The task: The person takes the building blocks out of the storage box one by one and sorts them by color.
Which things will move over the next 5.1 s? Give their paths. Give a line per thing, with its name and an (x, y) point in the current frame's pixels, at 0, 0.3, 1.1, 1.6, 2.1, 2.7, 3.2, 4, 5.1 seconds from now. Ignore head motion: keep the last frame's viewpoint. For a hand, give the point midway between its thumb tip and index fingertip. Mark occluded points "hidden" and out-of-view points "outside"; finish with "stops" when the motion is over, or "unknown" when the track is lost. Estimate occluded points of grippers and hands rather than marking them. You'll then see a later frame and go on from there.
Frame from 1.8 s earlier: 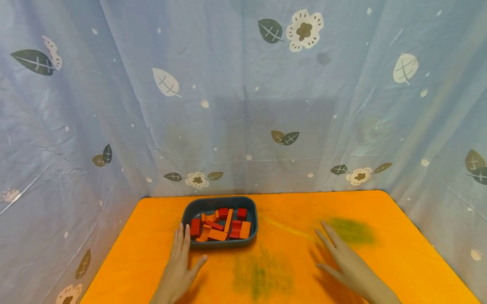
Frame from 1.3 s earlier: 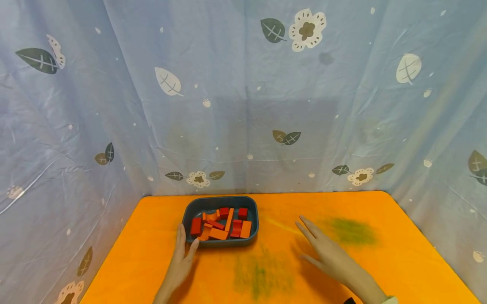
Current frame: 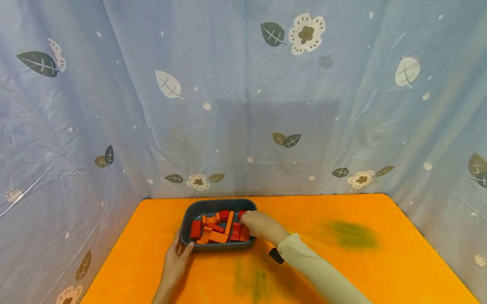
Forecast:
orange rectangular block: (245, 233) (245, 233) (241, 227) (252, 213) (272, 212) (280, 215) stops
right hand: (246, 230) (247, 231) (244, 227) (257, 212) (278, 210) (285, 216) (277, 209) (236, 212) (235, 221)

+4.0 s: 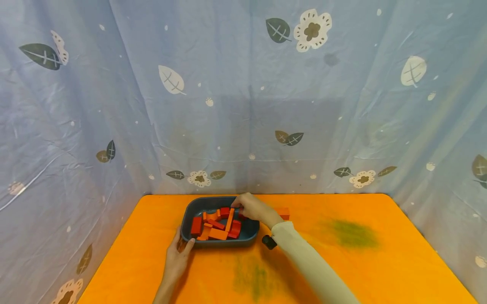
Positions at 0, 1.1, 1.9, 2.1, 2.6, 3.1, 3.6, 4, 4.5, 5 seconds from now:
long thin orange block: (230, 220) (230, 225) (233, 219) (237, 218) (268, 206) (300, 208) (307, 214) stops
right hand: (237, 210) (236, 219) (240, 215) (243, 213) (278, 202) (309, 205) (318, 212) (318, 215) (320, 210) unknown

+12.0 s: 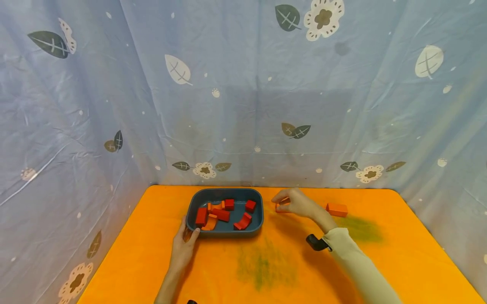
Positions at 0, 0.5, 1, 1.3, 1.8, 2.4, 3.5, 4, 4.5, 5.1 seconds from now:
orange arch block: (210, 224) (210, 224) (210, 224) (209, 225) (212, 224) (228, 215) (321, 206) (341, 208) (359, 210) (360, 214)
right hand: (275, 207) (226, 224) (210, 224) (214, 225) (216, 223) (233, 213) (325, 205) unknown

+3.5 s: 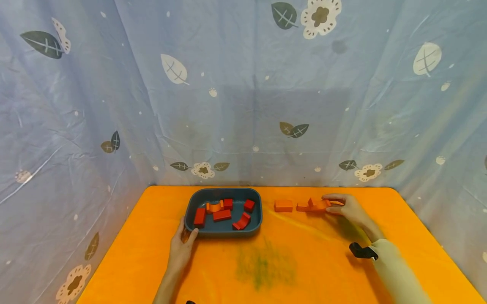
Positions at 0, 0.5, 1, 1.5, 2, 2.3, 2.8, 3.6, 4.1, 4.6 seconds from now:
orange arch block: (320, 205) (340, 207) (358, 209) (359, 213) stops

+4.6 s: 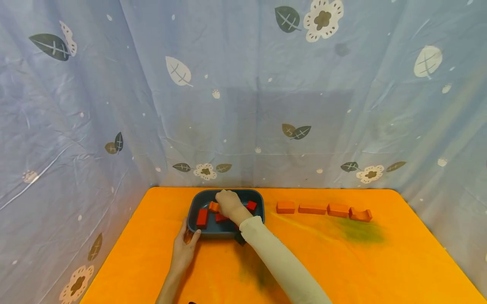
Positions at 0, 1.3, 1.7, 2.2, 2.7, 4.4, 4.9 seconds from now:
orange arch block: (215, 207) (241, 202) (267, 199) (309, 195) hidden (383, 218) (383, 218)
right hand: (220, 207) (245, 197) (273, 194) (316, 193) unknown

